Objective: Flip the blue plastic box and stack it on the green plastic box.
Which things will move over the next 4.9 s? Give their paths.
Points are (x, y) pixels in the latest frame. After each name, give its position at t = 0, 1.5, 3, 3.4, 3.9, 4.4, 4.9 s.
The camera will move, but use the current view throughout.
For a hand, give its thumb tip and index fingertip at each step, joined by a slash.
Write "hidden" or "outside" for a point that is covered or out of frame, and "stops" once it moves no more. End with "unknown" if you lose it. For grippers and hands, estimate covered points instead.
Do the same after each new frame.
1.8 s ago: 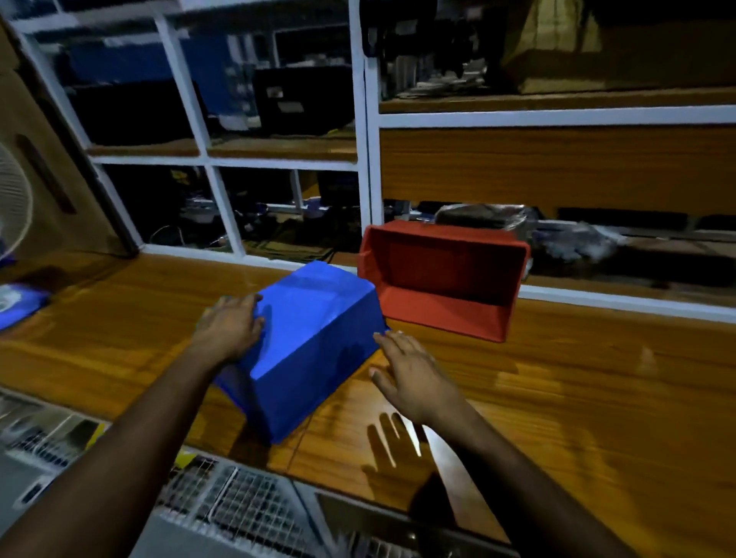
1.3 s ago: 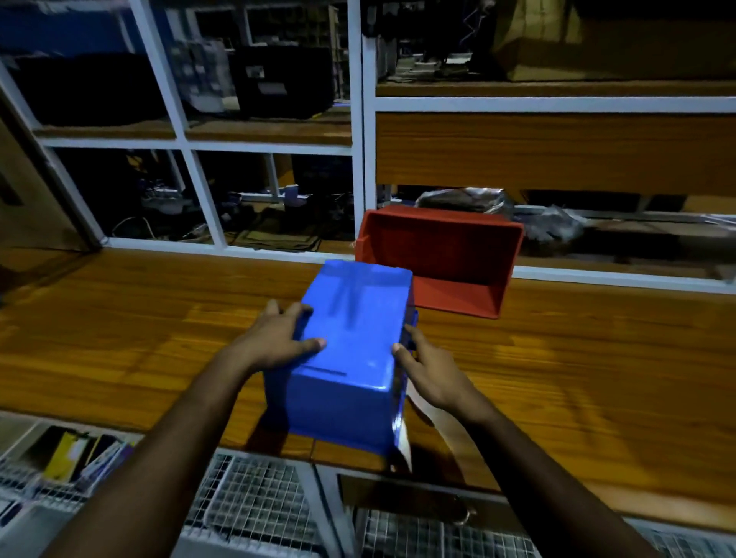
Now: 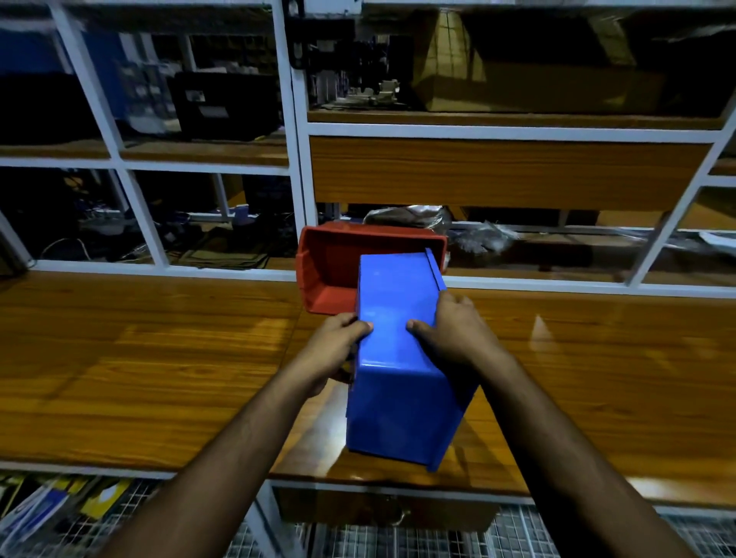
blue plastic box: (405, 357) (378, 384) (395, 386) (421, 387) outside outside hidden
left hand: (371, 325)/(379, 326) (333, 340)/(324, 310) (331, 352)/(339, 345) (357, 346)/(374, 338) (712, 464)/outside outside outside
right hand: (408, 320)/(438, 302) (428, 346)/(429, 331) (460, 356)/(454, 353) (500, 386)/(492, 361) outside unknown

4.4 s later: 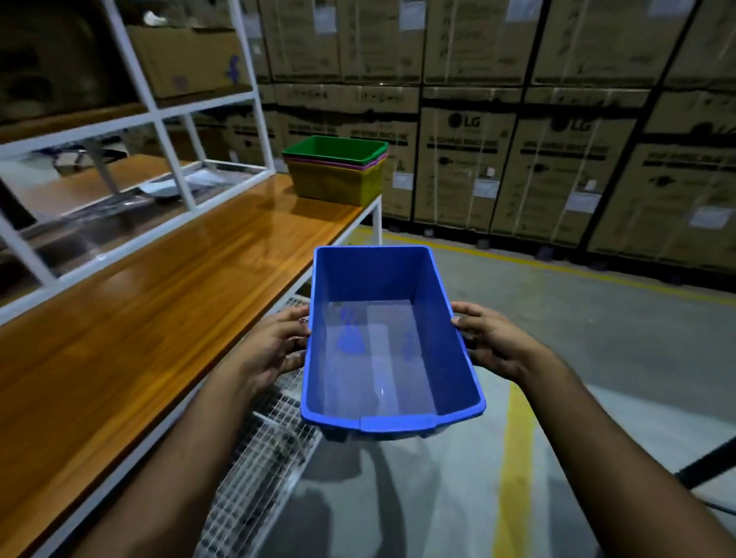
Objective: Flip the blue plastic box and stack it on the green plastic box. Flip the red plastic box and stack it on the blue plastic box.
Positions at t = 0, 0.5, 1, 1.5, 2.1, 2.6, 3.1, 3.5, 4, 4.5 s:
blue plastic box: (385, 343) (446, 227) (453, 143) (395, 111) (364, 111) (357, 130) (357, 139) (361, 136) (365, 131) hidden
left hand: (310, 334)/(321, 309) (398, 211)/(405, 199) (414, 131)/(418, 125) (357, 103)/(360, 97) (329, 110)/(320, 110) (328, 136)/(324, 136) (329, 152)/(328, 152) (335, 145)/(327, 143) (322, 195)/(299, 192) (246, 325)/(198, 332)
right hand: (451, 323)/(438, 309) (496, 218)/(488, 210) (489, 130)/(479, 124) (412, 94)/(401, 93) (368, 93)/(357, 97) (358, 121)/(351, 124) (360, 132)/(356, 135) (356, 125)/(348, 120) (334, 175)/(312, 167) (255, 276)/(212, 264)

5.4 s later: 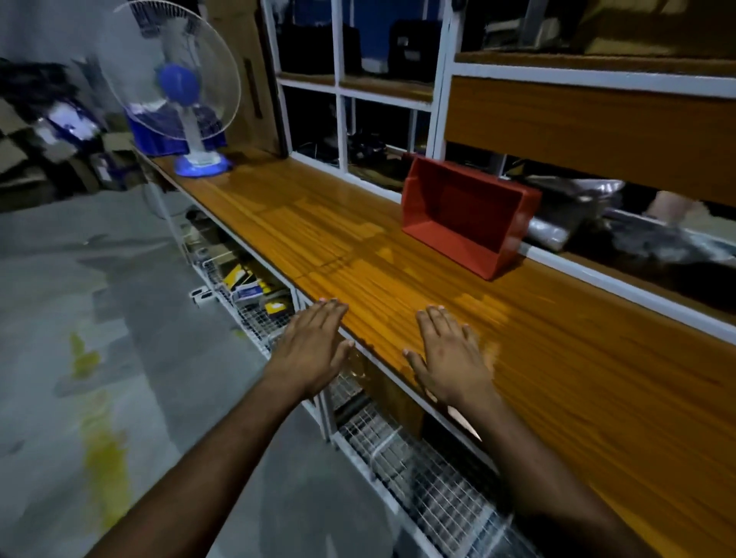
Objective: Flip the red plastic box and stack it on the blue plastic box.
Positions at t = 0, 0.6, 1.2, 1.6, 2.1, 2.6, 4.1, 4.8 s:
red plastic box: (466, 216) (466, 216) (463, 213) (434, 226) (412, 241) (403, 245) outside hidden
left hand: (352, 335)/(344, 298) (366, 248)/(373, 225) (436, 187)/(455, 161) (421, 162)/(428, 162) (369, 192)/(369, 191) (357, 198)/(365, 200) outside unknown
right hand: (406, 344)/(421, 307) (383, 262)/(406, 244) (392, 231)/(420, 218) (394, 243)/(413, 253) (429, 236)/(431, 247) (425, 230)/(423, 231) unknown

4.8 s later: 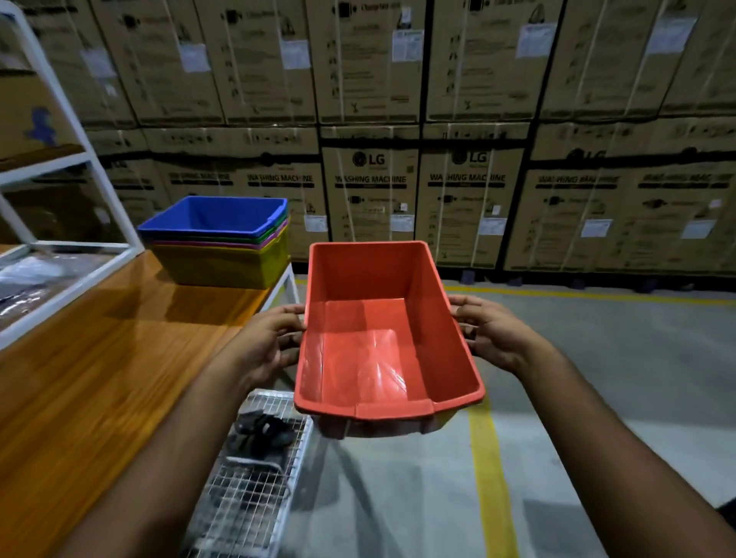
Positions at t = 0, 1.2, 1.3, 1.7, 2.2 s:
red plastic box: (382, 338) (253, 174) (248, 174) (235, 188) (236, 208)
left hand: (305, 330)/(317, 312) (201, 160)/(201, 155) (197, 161)/(199, 155) (195, 184)/(196, 177) (211, 223)/(205, 220)
right hand: (448, 313)/(435, 301) (265, 139)/(257, 144) (255, 140)/(248, 146) (237, 158)/(231, 161) (250, 187)/(242, 190)

